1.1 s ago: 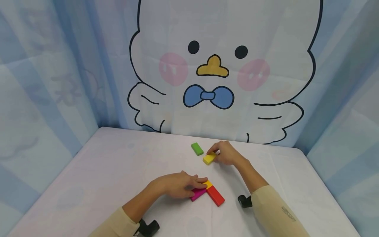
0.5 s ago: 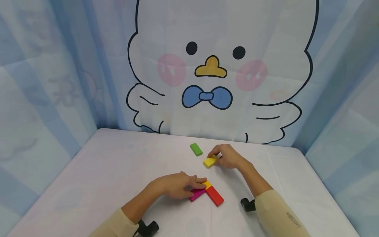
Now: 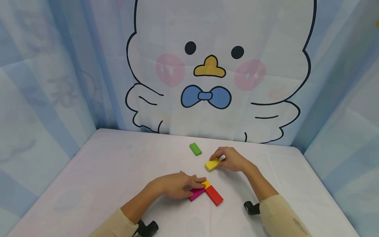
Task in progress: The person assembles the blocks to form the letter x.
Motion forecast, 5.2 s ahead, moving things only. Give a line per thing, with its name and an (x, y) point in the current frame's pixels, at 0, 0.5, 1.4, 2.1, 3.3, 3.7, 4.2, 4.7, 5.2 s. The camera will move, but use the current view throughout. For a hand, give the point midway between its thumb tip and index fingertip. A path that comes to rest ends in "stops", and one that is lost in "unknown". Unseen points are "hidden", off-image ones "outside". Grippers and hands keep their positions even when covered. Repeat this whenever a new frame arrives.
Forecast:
yellow rectangular block: (212, 165) (215, 169) (214, 176) stops
right hand: (214, 163) (216, 167) (215, 174) (214, 176) (216, 179) (214, 186) (213, 191) stops

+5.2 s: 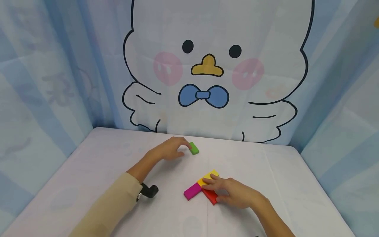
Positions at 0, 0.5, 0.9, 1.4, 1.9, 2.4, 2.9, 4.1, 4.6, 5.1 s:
green rectangular block: (193, 148) (193, 148) (193, 148) (193, 148) (194, 149) (193, 152) (193, 158) (195, 171) (196, 173) (196, 174)
left hand: (189, 151) (191, 146) (195, 148) (195, 150) (195, 150) (194, 152) (194, 158) (196, 170) (197, 173) (197, 174)

